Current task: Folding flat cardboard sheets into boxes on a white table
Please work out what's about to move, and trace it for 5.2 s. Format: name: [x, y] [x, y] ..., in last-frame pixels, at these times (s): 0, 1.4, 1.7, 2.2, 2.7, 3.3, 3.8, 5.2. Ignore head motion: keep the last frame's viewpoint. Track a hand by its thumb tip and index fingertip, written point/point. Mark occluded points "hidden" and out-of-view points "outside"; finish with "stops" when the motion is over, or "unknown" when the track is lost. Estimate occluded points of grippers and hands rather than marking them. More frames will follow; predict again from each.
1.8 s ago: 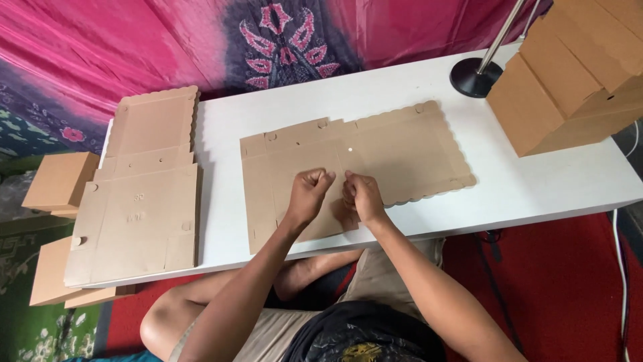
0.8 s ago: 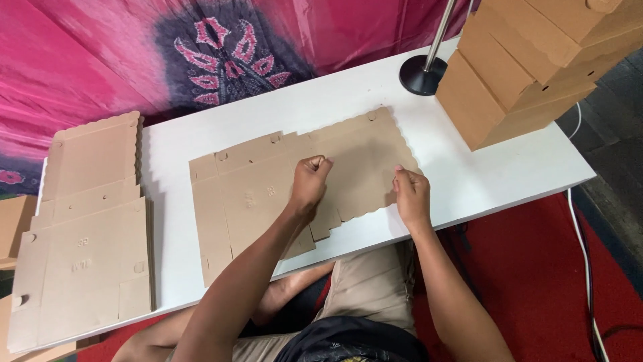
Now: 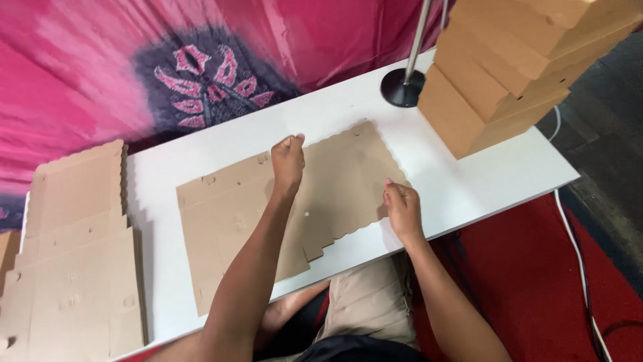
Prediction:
left hand: [300, 137]/[300, 156] [255, 128]/[255, 146] [266, 136]/[260, 153] [199, 161]/[197, 179] [218, 162]/[212, 180] [221, 162]/[217, 179] [220, 160]/[215, 177] [218, 237]/[217, 259]
right hand: [389, 181]/[390, 207] [399, 189]/[398, 213] [395, 187]/[393, 213] [401, 188]/[398, 212] [399, 78]/[406, 102] [340, 103]/[347, 124] [263, 128]/[272, 148] [254, 193]/[263, 219]

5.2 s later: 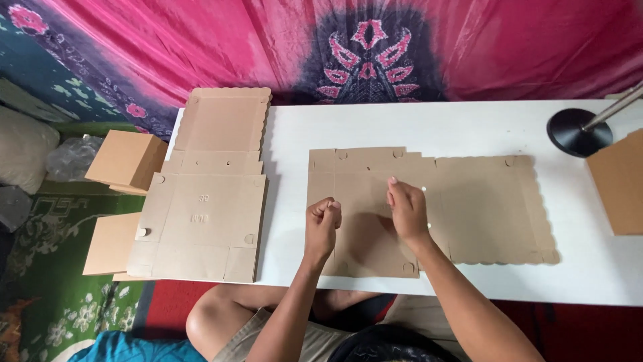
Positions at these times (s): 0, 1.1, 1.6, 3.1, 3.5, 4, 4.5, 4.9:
left hand: [339, 203]/[333, 222] [392, 247]/[387, 266] [390, 244]/[387, 263] [383, 237]/[386, 257] [335, 254]/[326, 227] [335, 251]/[326, 221] [336, 251]/[324, 222] [336, 248]/[323, 217]
right hand: [393, 177]/[391, 205] [419, 221]/[413, 250] [472, 232]/[472, 260] [504, 219]/[499, 246] [498, 215]/[494, 244] [456, 210]/[456, 238] [486, 180]/[487, 207] [530, 145]/[525, 160]

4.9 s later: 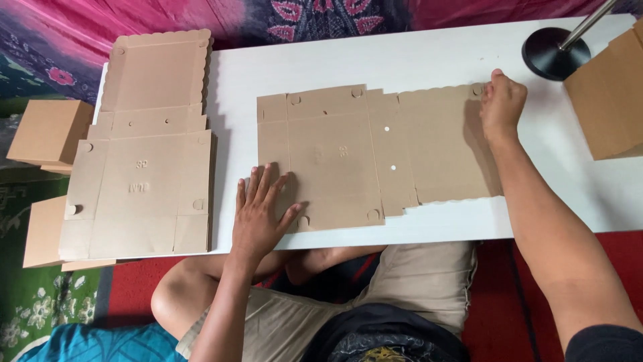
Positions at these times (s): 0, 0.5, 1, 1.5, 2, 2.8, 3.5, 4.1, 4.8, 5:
right hand: [498, 76]/[494, 92] [457, 45]/[457, 70] [360, 36]/[366, 62] [325, 61]/[335, 84] [270, 68]/[282, 92] [283, 156]/[299, 182] [359, 178]/[372, 205] [419, 161]/[432, 187] [518, 143]/[524, 172] [515, 122]/[526, 149]

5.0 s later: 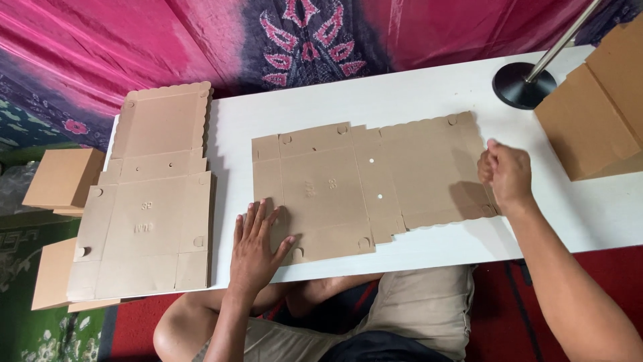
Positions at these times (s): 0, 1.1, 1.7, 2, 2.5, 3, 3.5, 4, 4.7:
left hand: [295, 237]/[275, 209] [295, 236]/[276, 208] [304, 242]/[288, 224] [271, 178]/[273, 201] [278, 132]/[273, 154] [298, 122]/[288, 140] [350, 106]/[339, 123] [352, 108]/[341, 122] [318, 140]/[322, 139]
right hand: [493, 144]/[505, 169] [388, 142]/[404, 162] [346, 222]/[343, 198] [347, 229]/[351, 201] [348, 231]/[351, 202] [349, 232]/[353, 201] [350, 229]/[355, 201] [346, 228]/[350, 202] [355, 225]/[350, 198]

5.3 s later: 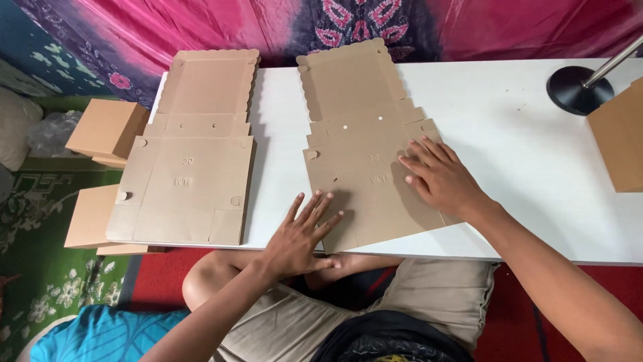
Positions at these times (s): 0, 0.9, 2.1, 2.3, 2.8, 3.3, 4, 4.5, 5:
flat die-cut cardboard box sheet: [366, 139] [387, 149] [382, 138] [384, 138] [387, 138] [383, 140] [386, 143] [388, 144] [380, 142]
left hand: [343, 263]/[343, 215] [328, 243]/[329, 230] [390, 237]/[375, 207] [406, 245]/[394, 210] [353, 234]/[342, 203] [418, 244]/[406, 208] [325, 226]/[310, 199] [412, 241]/[399, 205] [352, 231]/[343, 201]
right hand: [410, 177]/[401, 160] [451, 249]/[442, 234] [413, 226]/[403, 208] [402, 240]/[399, 210] [401, 236]/[399, 210] [398, 242]/[396, 213] [399, 238]/[397, 212] [400, 240]/[398, 211] [380, 237]/[375, 209]

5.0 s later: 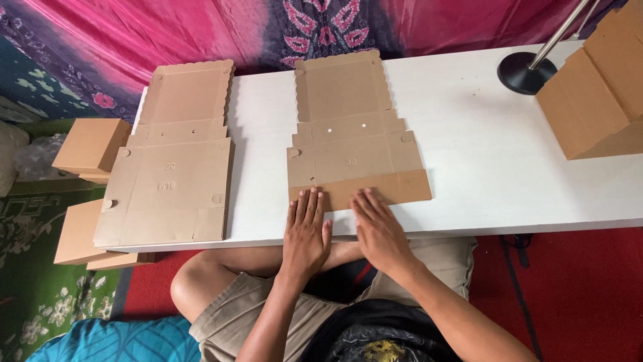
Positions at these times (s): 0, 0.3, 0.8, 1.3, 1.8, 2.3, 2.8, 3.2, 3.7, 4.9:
left hand: [330, 221]/[321, 194] [326, 224]/[323, 194] [325, 219]/[321, 189] [325, 220]/[321, 188] [326, 222]/[322, 189] [325, 222]/[322, 189] [326, 224]/[322, 190] [327, 224]/[322, 191] [325, 219]/[316, 190] [399, 220]/[386, 190]
right hand: [358, 224]/[351, 199] [341, 226]/[337, 200] [422, 194]/[438, 174] [354, 217]/[355, 192] [388, 205]/[397, 182] [382, 208]/[384, 185] [378, 201]/[393, 182] [335, 223]/[331, 198] [397, 206]/[407, 179] [399, 207]/[405, 181]

